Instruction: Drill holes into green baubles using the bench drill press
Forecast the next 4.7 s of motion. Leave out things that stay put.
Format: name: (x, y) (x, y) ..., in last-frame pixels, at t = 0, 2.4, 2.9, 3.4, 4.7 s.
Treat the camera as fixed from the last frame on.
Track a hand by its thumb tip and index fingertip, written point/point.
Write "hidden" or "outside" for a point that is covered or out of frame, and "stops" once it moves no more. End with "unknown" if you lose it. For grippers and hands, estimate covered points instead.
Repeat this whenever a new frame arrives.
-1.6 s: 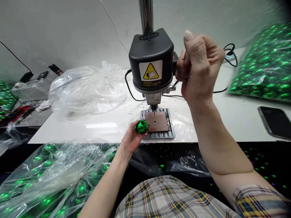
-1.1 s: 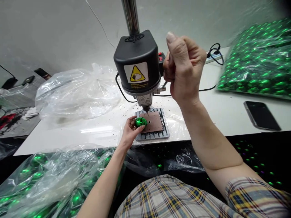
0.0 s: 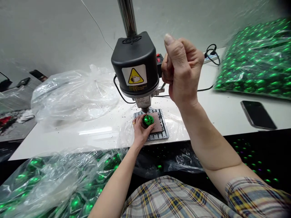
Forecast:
shiny green bauble: hidden hidden hidden (94, 162) (148, 121)

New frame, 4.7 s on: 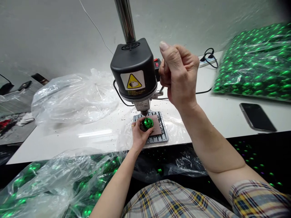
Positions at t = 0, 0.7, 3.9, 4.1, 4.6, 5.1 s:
shiny green bauble: hidden hidden (118, 143) (142, 124) (142, 135) (132, 124)
drill press feed lever with red knob: (163, 87) (162, 97) (156, 96) (159, 93) (162, 91) (161, 90)
left hand: (153, 128)/(145, 119) (153, 128)/(145, 118) (116, 148)/(112, 140) (132, 127)/(130, 125) (148, 135)/(145, 130) (128, 122)/(129, 120)
right hand: (158, 45)/(171, 74) (164, 102)/(178, 117) (160, 55)/(168, 80) (161, 55)/(174, 79) (165, 50)/(173, 79) (164, 50)/(173, 79)

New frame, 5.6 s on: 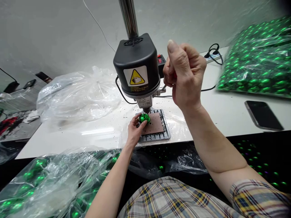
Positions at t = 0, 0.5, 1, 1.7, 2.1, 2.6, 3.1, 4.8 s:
shiny green bauble: (144, 119) (148, 119) (150, 121) (150, 121) (150, 121) (150, 121) (150, 122) hidden
drill press feed lever with red knob: (165, 85) (165, 86) (164, 88) (163, 89) (162, 92) (163, 95) (165, 96) hidden
left hand: (146, 121)/(141, 114) (150, 122)/(145, 115) (154, 125)/(148, 116) (153, 126)/(148, 116) (153, 126)/(147, 116) (153, 126)/(147, 116) (153, 126)/(148, 116) (103, 161)/(101, 158)
right hand: (169, 42)/(176, 73) (167, 43)/(177, 73) (167, 48)/(177, 78) (165, 52)/(179, 81) (164, 66)/(178, 93) (167, 89)/(182, 108) (167, 100)/(181, 113) unknown

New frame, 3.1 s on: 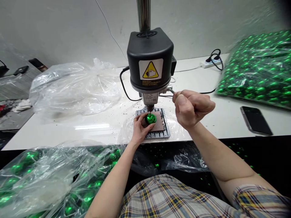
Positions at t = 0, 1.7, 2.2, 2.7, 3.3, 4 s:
shiny green bauble: hidden hidden hidden (114, 139) (146, 119) (150, 119)
drill press feed lever with red knob: (174, 93) hidden hidden (173, 85) (179, 80) (176, 83)
left hand: (154, 124)/(149, 113) (99, 156)/(97, 154) (72, 173)/(75, 164) (111, 137)/(113, 129) (152, 122)/(144, 115) (154, 123)/(149, 113)

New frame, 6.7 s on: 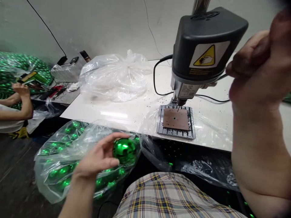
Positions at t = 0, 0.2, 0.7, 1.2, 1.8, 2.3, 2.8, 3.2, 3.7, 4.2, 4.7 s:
shiny green bauble: (125, 151) (161, 123) (168, 115) (171, 116) (173, 114) (174, 114) (168, 113) (164, 107) (172, 112) (176, 114) (176, 113)
drill press feed lever with red knob: hidden (229, 73) (236, 68) (234, 69) (237, 68) (235, 68) (233, 70) (234, 66) (232, 64) (233, 65) (230, 73)
left hand: (123, 157)/(129, 137) (158, 123)/(161, 120) (167, 112)/(167, 112) (175, 121)/(169, 109) (177, 118)/(175, 108) (177, 119)/(174, 106) (173, 117)/(165, 106) (165, 106)/(163, 104) (177, 116)/(171, 106) (179, 119)/(175, 108) (179, 118)/(174, 107)

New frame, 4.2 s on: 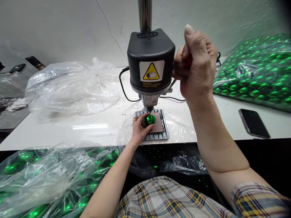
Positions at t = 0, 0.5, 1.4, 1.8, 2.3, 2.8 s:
shiny green bauble: (150, 120) (150, 119) (141, 117) (144, 119) (150, 120) (150, 120)
drill press feed lever with red knob: (175, 81) (173, 89) (174, 83) (174, 80) (175, 79) (174, 90)
left hand: (153, 124)/(148, 114) (153, 124)/(148, 113) (143, 119)/(138, 113) (146, 122)/(141, 114) (153, 124)/(149, 115) (153, 125)/(148, 115)
right hand: (194, 12)/(190, 60) (191, 48)/(190, 86) (193, 18)/(190, 66) (184, 23)/(190, 57) (186, 19)/(188, 57) (187, 67)/(189, 98)

